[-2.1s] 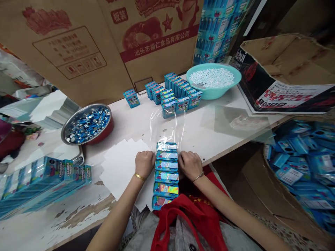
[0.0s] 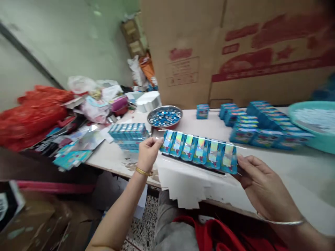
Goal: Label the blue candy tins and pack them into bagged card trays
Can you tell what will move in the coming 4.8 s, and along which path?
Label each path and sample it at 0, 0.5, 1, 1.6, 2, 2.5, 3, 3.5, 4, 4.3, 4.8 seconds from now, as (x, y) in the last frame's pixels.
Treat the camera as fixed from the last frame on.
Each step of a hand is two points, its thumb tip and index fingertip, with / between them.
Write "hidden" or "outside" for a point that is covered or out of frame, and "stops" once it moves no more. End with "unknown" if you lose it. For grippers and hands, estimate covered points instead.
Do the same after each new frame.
filled tray of blue candy tins: (199, 152) (123, 121) (126, 116) stops
clear plastic bag: (199, 150) (123, 119) (126, 116) stops
blue and white folding card tray: (186, 183) (186, 183) (186, 183) (182, 167) (200, 168) (227, 176) (234, 169) (234, 169) (234, 166) (234, 163) (230, 161)
left hand: (163, 137)/(158, 147) (96, 110)/(94, 116) unknown
right hand: (236, 156)/(239, 166) (133, 109)/(138, 114) (149, 122)/(153, 122) (202, 210)/(195, 178) (227, 190)/(216, 183) (255, 206)/(244, 201) (253, 199)/(242, 190) (256, 209)/(241, 192) (252, 204)/(239, 187) (251, 202)/(252, 188) (243, 198)/(233, 182)

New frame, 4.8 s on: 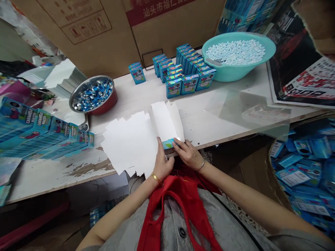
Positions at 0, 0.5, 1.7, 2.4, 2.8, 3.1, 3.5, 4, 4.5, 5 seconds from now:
blue and white folding card tray: (166, 125) (166, 128) (169, 136) (174, 142) (173, 140) (177, 131) stops
left hand: (172, 156)/(158, 137) (174, 149)/(179, 135) (191, 150)/(193, 147) (170, 127)/(170, 127) (171, 127)/(171, 128) (170, 132)/(175, 124) (173, 128)/(175, 129) (172, 139)/(173, 139) (174, 137)/(175, 136) (176, 140)/(177, 139)
right hand: (179, 151)/(170, 143) (177, 148)/(174, 149) (191, 135)/(184, 124) (190, 137)/(188, 135) (189, 131)/(186, 132) (191, 120)/(186, 122) (189, 126)/(187, 117) (190, 137)/(191, 138) (187, 137)/(191, 138) (188, 137)/(191, 135)

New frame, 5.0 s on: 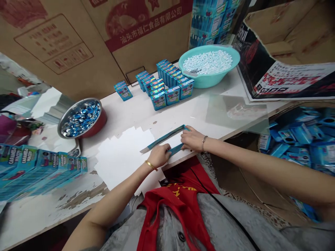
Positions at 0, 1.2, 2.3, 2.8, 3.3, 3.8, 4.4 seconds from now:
blue and white folding card tray: (170, 141) (180, 140) (177, 131) (175, 132) (177, 134) (174, 131) (173, 134)
bunch of three blue candy tins: (158, 96) (158, 96) (158, 96) (158, 96) (158, 96) (155, 94) (163, 106)
left hand: (170, 152)/(171, 151) (176, 161)/(174, 161) (183, 152)/(181, 147) (184, 156)/(179, 157) (169, 114)/(170, 103) (158, 104)/(158, 85) (162, 113)/(150, 86)
right hand: (182, 147)/(184, 145) (188, 160)/(188, 159) (187, 154)/(184, 150) (186, 154)/(181, 144) (187, 137)/(185, 122) (184, 135)/(183, 118) (183, 133)/(181, 121)

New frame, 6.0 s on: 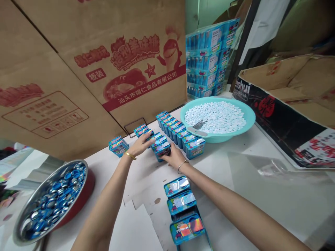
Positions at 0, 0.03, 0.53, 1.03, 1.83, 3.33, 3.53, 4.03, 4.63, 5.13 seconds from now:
blue and white folding card tray: (191, 234) (191, 234) (191, 234) (195, 213) (197, 237) (200, 247) (200, 242) (201, 237) (199, 239) (199, 240)
bunch of three blue candy tins: (161, 146) (161, 147) (161, 147) outside outside outside outside outside outside outside
left hand: (156, 143)/(154, 133) (159, 146)/(155, 133) (163, 153)/(151, 135) outside outside/(211, 233) outside outside outside outside/(184, 233) outside/(180, 218)
right hand: (160, 156)/(166, 148) (160, 156)/(166, 147) (190, 172)/(187, 167) outside/(209, 229) outside/(219, 236) outside/(223, 234) outside/(220, 233) outside/(225, 227) outside/(230, 241) outside/(214, 243)

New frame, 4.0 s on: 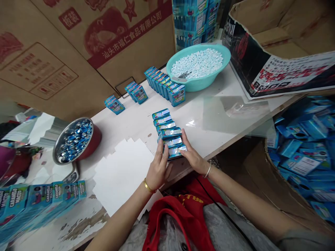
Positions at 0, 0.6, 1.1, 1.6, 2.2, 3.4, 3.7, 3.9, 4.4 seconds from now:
clear plastic bag: hidden hidden hidden hidden (225, 112) (235, 117) (233, 134) (243, 132) (252, 131)
left hand: (169, 162)/(169, 148) (163, 147)/(159, 138) (165, 143)/(156, 130) (163, 142)/(165, 134) (182, 152)/(173, 130) (217, 126)/(212, 133) (224, 129)/(216, 142) (222, 129)/(217, 142) (225, 135)/(227, 139)
right hand: (178, 150)/(182, 129) (170, 152)/(181, 131) (169, 151)/(171, 131) (174, 153)/(175, 131) (184, 151)/(180, 128) (229, 123)/(222, 116) (223, 141)/(223, 140) (241, 134)/(239, 141) (263, 131)/(247, 129)

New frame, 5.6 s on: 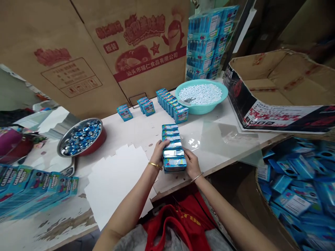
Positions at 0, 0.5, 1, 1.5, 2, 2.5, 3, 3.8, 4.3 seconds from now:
blue and white folding card tray: (173, 152) (127, 193) (114, 238) (131, 221) (134, 209) (134, 204) stops
bunch of three blue candy tins: (171, 133) (116, 169) (111, 206) (135, 195) (136, 186) (135, 182) stops
bunch of three blue candy tins: (174, 155) (119, 214) outside (123, 245) (129, 228) (130, 221) stops
clear plastic bag: (187, 139) (149, 152) (143, 176) (139, 170) (138, 164) (133, 159) (123, 158) (129, 169) (128, 173)
left hand: (169, 139)/(170, 141) (102, 191)/(112, 185) (96, 233)/(104, 219) (121, 216)/(125, 191) (126, 202)/(132, 184) (122, 181)/(123, 170) (126, 169)/(123, 177) (124, 181)/(123, 187) (122, 183)/(122, 187)
right hand: (182, 151)/(177, 147) (145, 163)/(139, 158) (144, 182)/(141, 184) (139, 178)/(136, 176) (144, 170)/(138, 166) (148, 171)/(143, 163) (143, 168)/(143, 173) (148, 178)/(152, 177) (149, 174)/(151, 174)

